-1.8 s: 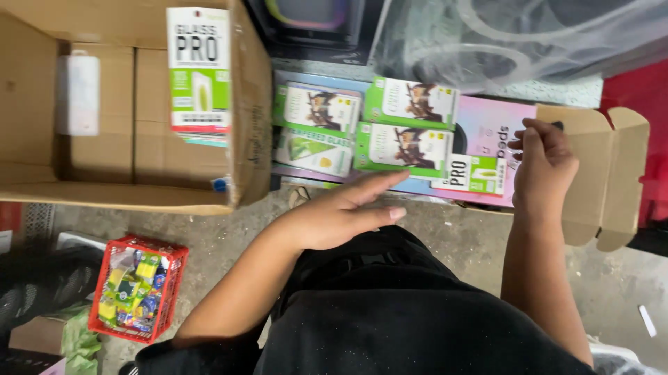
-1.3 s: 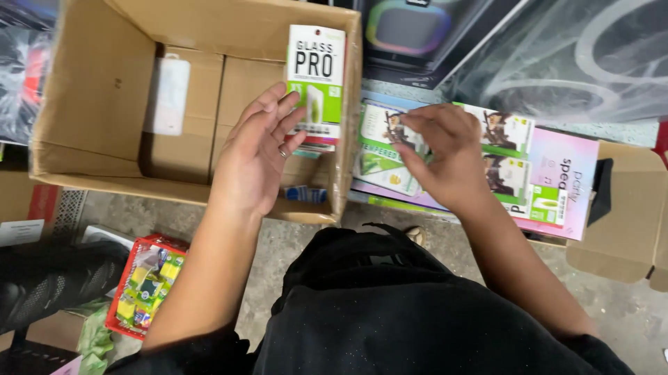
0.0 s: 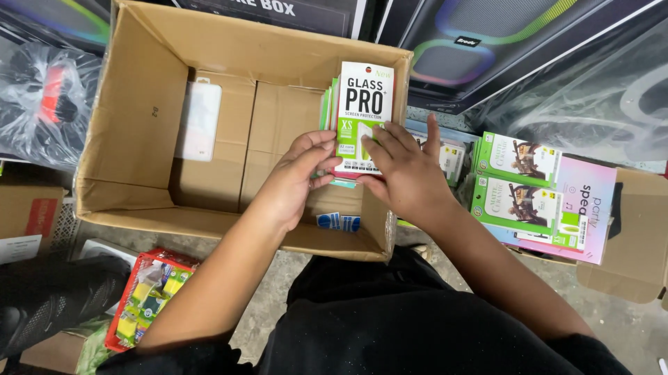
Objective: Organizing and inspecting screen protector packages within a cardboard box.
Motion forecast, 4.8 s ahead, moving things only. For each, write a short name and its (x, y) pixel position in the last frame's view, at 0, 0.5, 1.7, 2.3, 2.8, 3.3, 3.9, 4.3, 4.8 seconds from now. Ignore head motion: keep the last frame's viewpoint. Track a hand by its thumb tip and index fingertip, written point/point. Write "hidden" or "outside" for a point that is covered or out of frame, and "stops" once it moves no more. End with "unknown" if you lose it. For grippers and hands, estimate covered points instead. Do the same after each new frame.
white and green Glass Pro screen protector package: (364, 117) (364, 119) (377, 125) (383, 152) (386, 159) (423, 161) (414, 165) (433, 175) (527, 211)
left hand: (325, 146)/(334, 137) (324, 145)/(332, 138) (357, 178)/(362, 166) (359, 163)/(369, 155) (365, 164)/(373, 159) (341, 156)/(336, 127) (344, 163)/(352, 152) (364, 166)/(373, 159) (448, 188)/(446, 165)
right hand: (363, 182)/(369, 141) (364, 182)/(369, 144) (411, 156)/(407, 121) (437, 175)/(427, 151) (423, 214)/(412, 191) (465, 193)/(462, 171) (459, 195)/(457, 176) (498, 193)/(522, 163) (587, 226)/(588, 218)

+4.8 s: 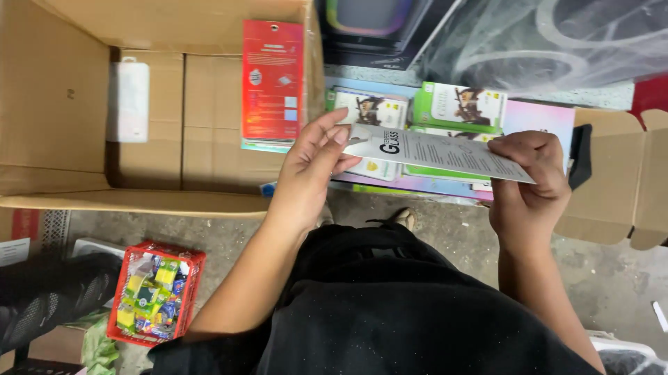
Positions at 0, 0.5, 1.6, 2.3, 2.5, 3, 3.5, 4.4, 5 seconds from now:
white and green Glass Pro screen protector package: (434, 153) (540, 149) (499, 170) (499, 169) (503, 169) (525, 179) stops
left hand: (342, 136)/(347, 114) (456, 165)/(460, 155) (491, 217)/(474, 187) (493, 211)/(477, 184) (495, 214)/(476, 190) (508, 236)/(501, 202) (337, 170)/(353, 139) (249, 126)/(264, 109) (244, 113)/(252, 101)
right hand: (494, 162)/(491, 152) (603, 175)/(607, 165) (547, 186)/(547, 173) (544, 186)/(547, 173) (556, 181)/(558, 170) (625, 130)/(631, 116) (452, 126)/(455, 110) (289, 146)/(282, 103) (276, 137)/(275, 100)

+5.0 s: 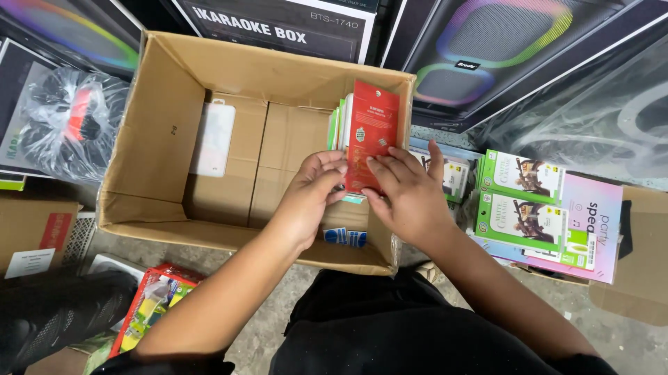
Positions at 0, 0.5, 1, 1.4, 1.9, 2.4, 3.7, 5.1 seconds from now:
red ceramic screen protector package: (372, 135) (375, 132) (394, 150) (396, 160) (403, 169) (429, 177) (409, 185) (653, 247)
left hand: (341, 169)/(344, 157) (351, 171)/(361, 158) (366, 197)/(377, 184) (366, 199)/(377, 183) (376, 192)/(386, 180) (347, 178)/(348, 158) (342, 185)/(348, 169) (559, 256)/(563, 233)
right hand: (368, 194)/(373, 161) (384, 187)/(393, 151) (427, 183)/(431, 146) (431, 198)/(441, 163) (433, 218)/(419, 197) (480, 203)/(475, 188) (478, 205)/(485, 180) outside

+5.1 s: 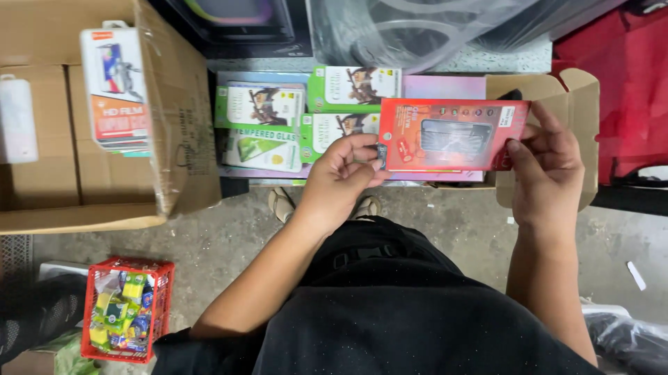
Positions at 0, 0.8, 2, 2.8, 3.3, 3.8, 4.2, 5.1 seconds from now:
red ceramic screen protector package: (452, 134) (448, 160) (431, 155) (448, 154) stops
white and orange HD Film screen protector case: (117, 85) (117, 85) (117, 85) (117, 85) (117, 85) (148, 71) (153, 73) (135, 65)
left hand: (372, 165)/(375, 140) (417, 194)/(404, 166) (408, 194)/(393, 167) (302, 174)/(315, 136) (55, 105)/(85, 79) (99, 107)/(132, 93) (107, 102)/(136, 91) (127, 106)/(146, 88)
right hand: (513, 144)/(531, 104) (489, 166)/(488, 150) (473, 156)/(476, 146) (446, 82)/(441, 76) (199, 118)/(192, 78) (188, 148)/(166, 103) (184, 139)/(167, 108) (160, 129)/(125, 95)

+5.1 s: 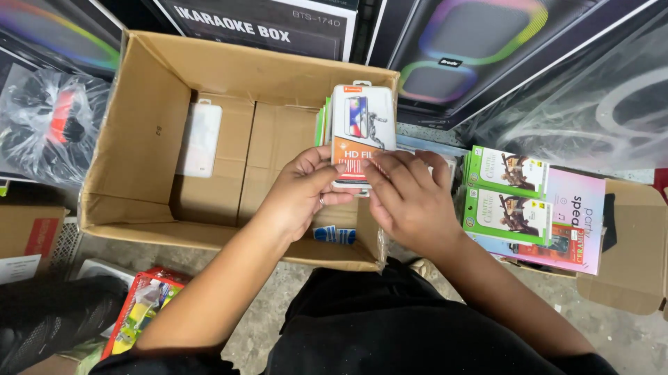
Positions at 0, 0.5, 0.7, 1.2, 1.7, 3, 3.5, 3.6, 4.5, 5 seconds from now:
white and orange HD Film screen protector case: (363, 135) (427, 175) (468, 192) (546, 216) (549, 230) outside (596, 248) (585, 244) (552, 230) (547, 229)
left hand: (340, 166)/(348, 151) (396, 199)/(403, 180) (404, 198)/(400, 168) (471, 222)/(470, 204) (496, 239)/(500, 224) (600, 272)/(592, 249) (579, 273)/(565, 254) (573, 272)/(561, 256) (541, 266)/(523, 251) (529, 259)/(508, 244)
right hand: (374, 194)/(367, 165) (456, 217)/(447, 197) (510, 234)/(509, 212) (594, 243)/(595, 227) (647, 252)/(611, 225) outside (636, 264)/(629, 256) (622, 259)/(615, 252) (589, 241)/(592, 238) (583, 239)/(581, 238)

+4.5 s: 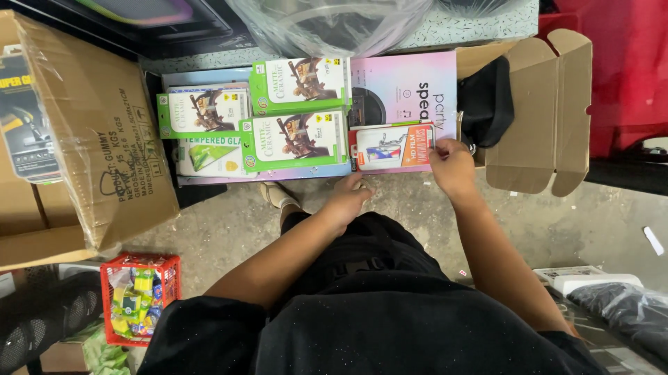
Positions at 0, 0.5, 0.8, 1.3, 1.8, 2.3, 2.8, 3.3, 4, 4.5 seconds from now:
white and orange HD Film screen protector case: (395, 147) (397, 146) (396, 144) (399, 143) (417, 117) (399, 104) (389, 100) (387, 94) (356, 95) (356, 95)
left hand: (373, 191)/(366, 177) (369, 184)/(360, 172) (371, 177)/(359, 170) (371, 181)/(360, 171) (395, 177)/(389, 166) (405, 147)/(401, 128) (389, 136)/(378, 119) (390, 131)/(382, 112) (238, 229)/(278, 191) outside
right hand: (430, 150)/(437, 145) (427, 148)/(434, 146) (424, 147)/(435, 144) (423, 144)/(432, 142) (443, 115)/(443, 106) (427, 109)/(432, 90) (420, 106)/(429, 91) (429, 98)/(434, 76) (389, 91)/(382, 77) (55, 170)/(37, 143)

